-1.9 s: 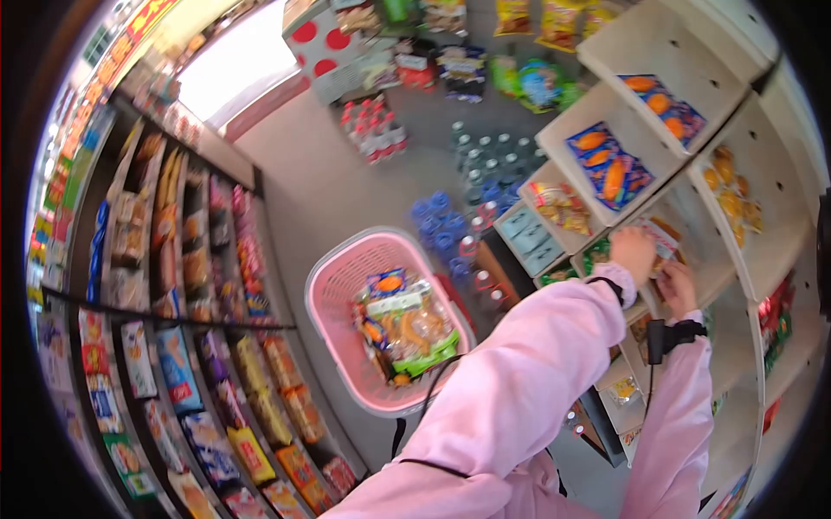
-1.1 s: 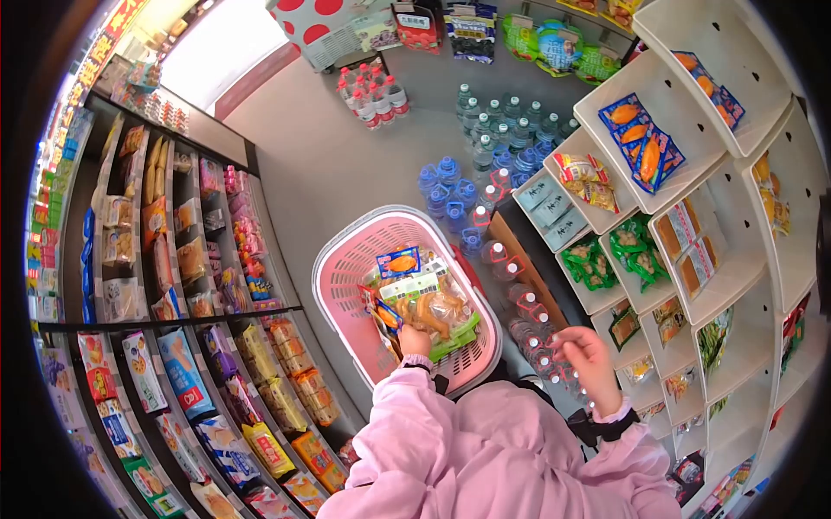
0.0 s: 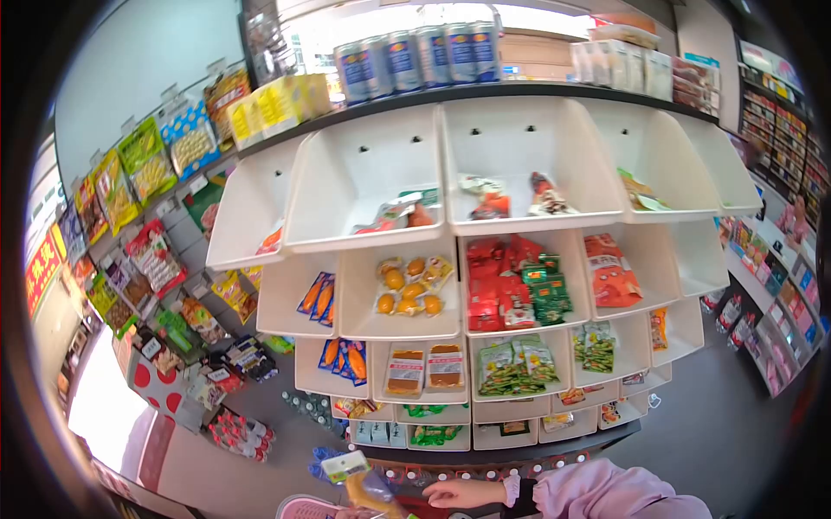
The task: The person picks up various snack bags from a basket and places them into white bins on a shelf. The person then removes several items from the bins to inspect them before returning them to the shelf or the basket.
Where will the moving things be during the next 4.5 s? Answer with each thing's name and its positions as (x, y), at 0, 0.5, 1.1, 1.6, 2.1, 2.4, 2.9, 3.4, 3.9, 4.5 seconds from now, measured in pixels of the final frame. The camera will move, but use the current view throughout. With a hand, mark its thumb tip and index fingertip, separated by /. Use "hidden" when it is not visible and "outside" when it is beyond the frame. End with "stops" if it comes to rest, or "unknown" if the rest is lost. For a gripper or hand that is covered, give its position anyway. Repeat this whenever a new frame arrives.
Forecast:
clear green-edged poultry snack pack: (364, 488) (589, 411) (746, 217) (663, 179) hidden hidden hidden hidden hidden (681, 195)
clear green-edged poultry snack pack: hidden hidden hidden hidden hidden hidden outside outside outside (573, 346)
left hand: outside/(365, 515) (559, 439)/(556, 435) (731, 242)/(724, 213) (682, 199)/(668, 199) (686, 257)/(685, 245) (545, 439)/(544, 423) outside outside outside (600, 412)/(589, 420)
right hand: (435, 504)/(425, 497) (598, 443)/(585, 430) (751, 231)/(741, 223) (658, 179)/(659, 182) (699, 205)/(687, 183) (629, 387)/(622, 378) (491, 481)/(484, 481) (440, 492)/(433, 492) (446, 506)/(438, 506) (658, 389)/(630, 367)

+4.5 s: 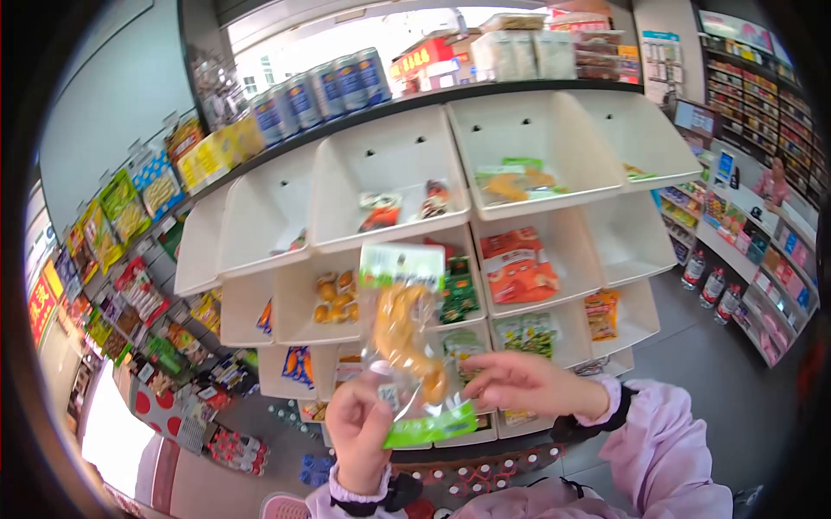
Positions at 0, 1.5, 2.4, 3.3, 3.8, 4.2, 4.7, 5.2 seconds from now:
clear green-edged poultry snack pack: (410, 344) hidden hidden hidden (507, 180) (507, 180) hidden hidden
white-and-yellow lemon chicken feet pouch: hidden hidden hidden (352, 428) (512, 403) (537, 403) (520, 438) (529, 406)
left hand: (387, 403)/(381, 409) (481, 373)/(476, 353) outside (365, 472)/(358, 464) (489, 421)/(487, 410) (524, 421)/(526, 416) (510, 451)/(513, 447) (521, 417)/(524, 417)
right hand: (488, 393)/(467, 367) (555, 255)/(544, 234) (330, 494)/(325, 491) (356, 449)/(352, 447) (521, 411)/(510, 408) (547, 408)/(538, 409) (541, 447)/(535, 445) (546, 408)/(540, 404)

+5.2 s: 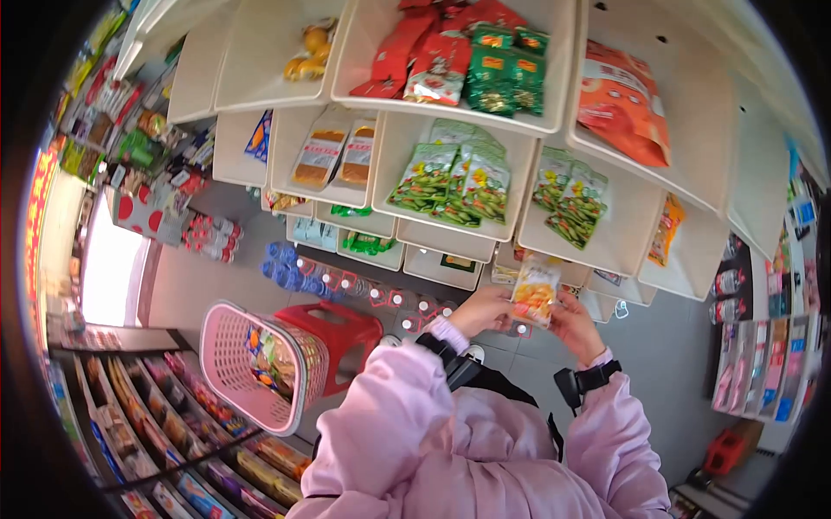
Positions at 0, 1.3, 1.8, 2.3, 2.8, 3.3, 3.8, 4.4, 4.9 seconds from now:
white-and-yellow lemon chicken feet pouch: hidden hidden hidden (226, 343) (347, 307) (506, 303) (531, 254) hidden hidden
left hand: (520, 305)/(523, 305) (300, 361)/(303, 350) (279, 393)/(279, 396) (229, 362)/(228, 362) (328, 347)/(325, 324) (497, 316)/(500, 311) (518, 266)/(516, 257) (274, 363)/(276, 358) (281, 381)/(288, 378)
right hand: (553, 307)/(548, 295) (426, 356)/(421, 349) (330, 349)/(328, 345) (267, 352)/(266, 342) (364, 314)/(358, 307) (521, 324)/(514, 314) (554, 261)/(554, 248) (421, 323)/(418, 315) (296, 343)/(293, 343)

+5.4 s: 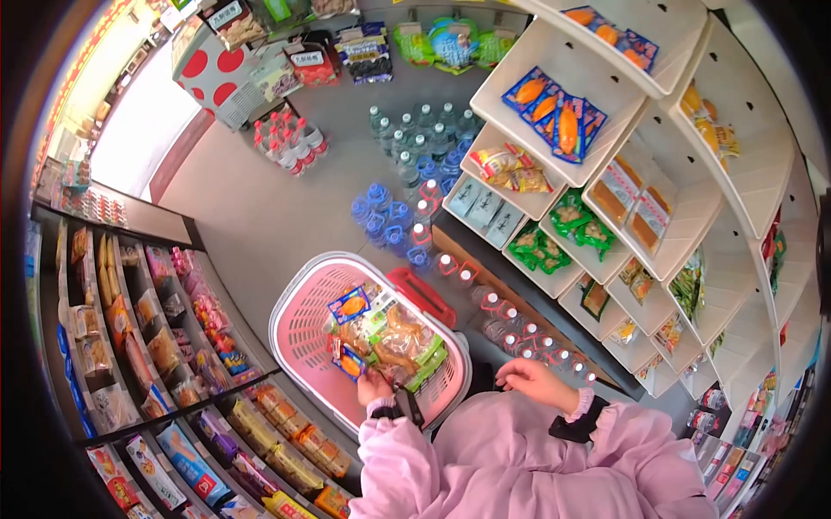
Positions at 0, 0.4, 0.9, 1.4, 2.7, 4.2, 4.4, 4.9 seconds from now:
blue packet with orange snack picture: (351, 363) (372, 382) (563, 154) (532, 113) (540, 119) hidden hidden hidden
blue packet with orange snack picture: (349, 305) (349, 305) (349, 305) (349, 305) (351, 319) (562, 124) stops
left hand: (364, 372)/(365, 372) (372, 407)/(368, 416) (536, 203)/(534, 202) (534, 145)/(528, 137) (356, 333)/(355, 328) (466, 167)/(449, 136) (371, 306)/(361, 299) (377, 365)/(373, 369)
right hand: (509, 378)/(499, 375) (469, 397)/(460, 387) (582, 185)/(568, 181) (558, 120)/(554, 120) (479, 325)/(472, 310) (614, 71)/(598, 34) (526, 253)/(513, 228) (484, 348)/(473, 337)

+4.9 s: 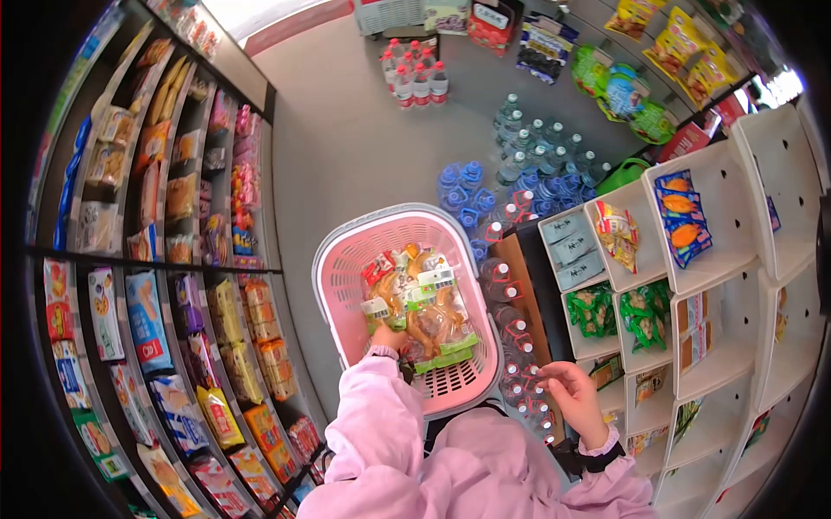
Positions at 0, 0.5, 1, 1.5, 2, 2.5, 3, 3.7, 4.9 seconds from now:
clear green-edged poultry snack pack: (384, 320) (377, 332) (675, 462) hidden hidden hidden hidden hidden hidden
left hand: (402, 332)/(393, 333) (378, 334)/(380, 335) (640, 445)/(655, 430) unknown
right hand: (552, 383)/(547, 369) (561, 424)/(556, 410) (627, 501)/(653, 468) unknown

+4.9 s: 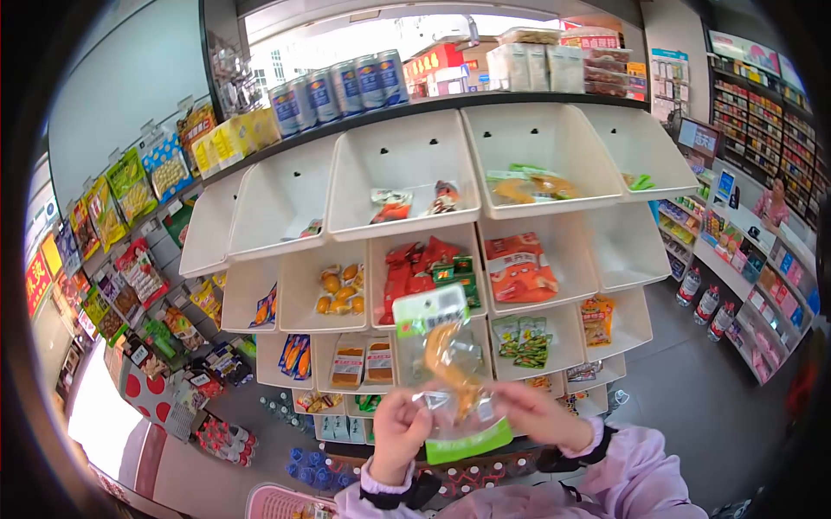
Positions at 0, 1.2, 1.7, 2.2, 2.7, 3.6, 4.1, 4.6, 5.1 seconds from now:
clear green-edged poultry snack pack: (449, 374) hidden hidden hidden hidden (527, 184) stops
clear green-edged poultry snack pack: hidden hidden outside outside (331, 518) (415, 386) (630, 159) (646, 163) (645, 164)
left hand: (426, 410)/(418, 407) (487, 296)/(487, 278) (322, 516)/(322, 513) outside outside (405, 418)/(398, 412) (625, 183)/(604, 155) (634, 177)/(636, 169) (631, 181)/(634, 174)
right hand: (496, 411)/(477, 384) (560, 165)/(557, 154) (367, 444)/(365, 436) (352, 464)/(351, 459) (366, 469)/(363, 465) (467, 430)/(452, 412) (655, 195)/(647, 179) (644, 158)/(637, 153) (655, 154)/(651, 147)

